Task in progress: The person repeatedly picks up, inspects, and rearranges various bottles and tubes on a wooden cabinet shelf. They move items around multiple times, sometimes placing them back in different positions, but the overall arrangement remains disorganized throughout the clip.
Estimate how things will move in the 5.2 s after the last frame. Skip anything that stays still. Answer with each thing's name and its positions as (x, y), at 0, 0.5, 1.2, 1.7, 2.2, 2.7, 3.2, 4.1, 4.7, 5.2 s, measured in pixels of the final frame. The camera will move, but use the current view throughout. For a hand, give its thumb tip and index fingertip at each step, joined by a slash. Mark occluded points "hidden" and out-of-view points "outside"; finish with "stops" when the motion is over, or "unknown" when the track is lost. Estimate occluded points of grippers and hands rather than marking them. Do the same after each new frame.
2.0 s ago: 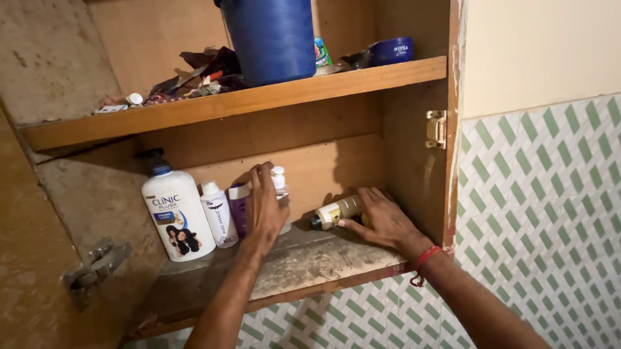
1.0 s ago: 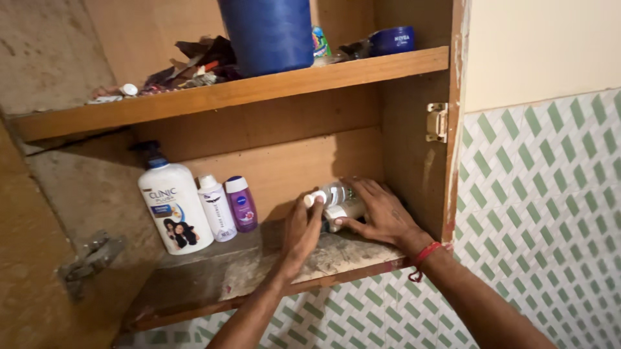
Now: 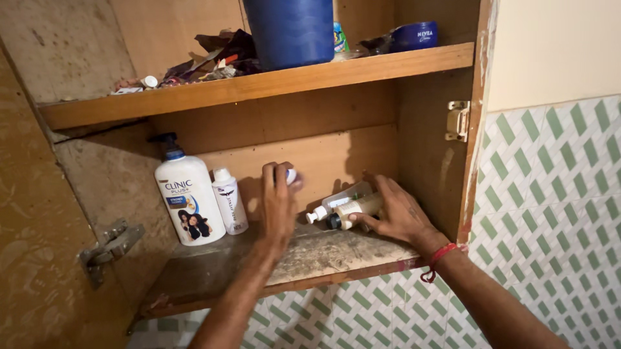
large white Clinic Plus pump bottle: (189, 198) (189, 198) (189, 198) (189, 198) (186, 193) (214, 189) (196, 193) (188, 200) stops
purple Nivea bottle: (291, 181) (356, 195) (361, 203) (361, 203) (361, 203) (361, 203) (361, 203) (356, 207) (357, 191) (287, 184)
white Park Avenue spray bottle: (230, 203) (230, 203) (263, 178) (357, 177) (357, 187) stops
left hand: (292, 184)/(290, 167) (347, 192)/(324, 171) (270, 190)/(279, 163) (355, 183)/(337, 161) (227, 186)/(160, 181) (243, 197)/(188, 182) (225, 197)/(164, 187) (300, 236)/(276, 208) (332, 249)/(303, 212) (231, 238)/(210, 219)
right hand: (354, 217)/(369, 171) (358, 215)/(365, 179) (355, 214)/(371, 176) (356, 219)/(369, 161) (357, 214)/(362, 174) (354, 220)/(363, 171) (354, 224)/(360, 173) (364, 218)/(365, 195) (380, 167)/(384, 153) (308, 152)/(309, 146)

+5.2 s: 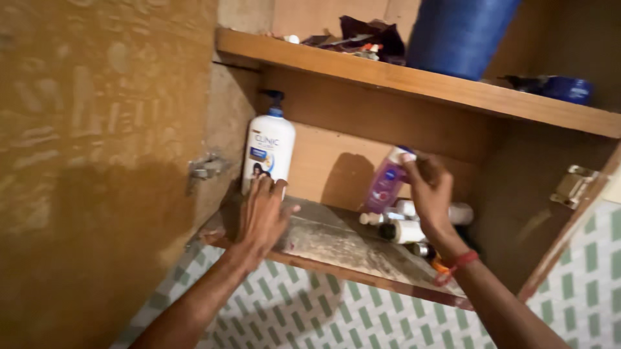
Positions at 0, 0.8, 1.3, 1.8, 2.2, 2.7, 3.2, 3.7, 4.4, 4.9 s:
purple Nivea bottle: (389, 180) (300, 179) stops
white Park Avenue spray bottle: (437, 210) (437, 210) (437, 210) (437, 210) (431, 211) (380, 169) (324, 181) stops
left hand: (295, 207)/(284, 182) (271, 214)/(255, 188) (269, 214)/(257, 195) (267, 213)/(257, 202) stops
right hand: (407, 160)/(406, 154) (307, 189)/(314, 175) (306, 194)/(314, 180) (396, 203)/(399, 182) (443, 226)/(429, 196) (385, 172)/(381, 159) (325, 186)/(333, 172) (319, 206)/(338, 190) (344, 210)/(350, 193) (407, 248)/(400, 216)

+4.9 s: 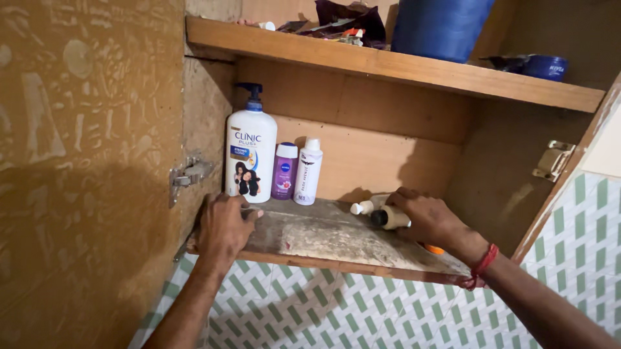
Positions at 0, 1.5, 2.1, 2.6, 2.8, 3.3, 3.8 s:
cream bottle with black cap: (396, 217) (337, 171) (328, 177) stops
clear pump bottle with leaf label: (378, 203) (378, 203) (378, 203) (378, 203) (380, 217) (401, 173) (361, 182)
right hand: (401, 234)/(391, 203) (342, 167)/(347, 152) (330, 192)/(341, 175) (372, 213)/(367, 190) (397, 231)/(375, 209) (395, 183)/(396, 160) (360, 180)/(358, 165)

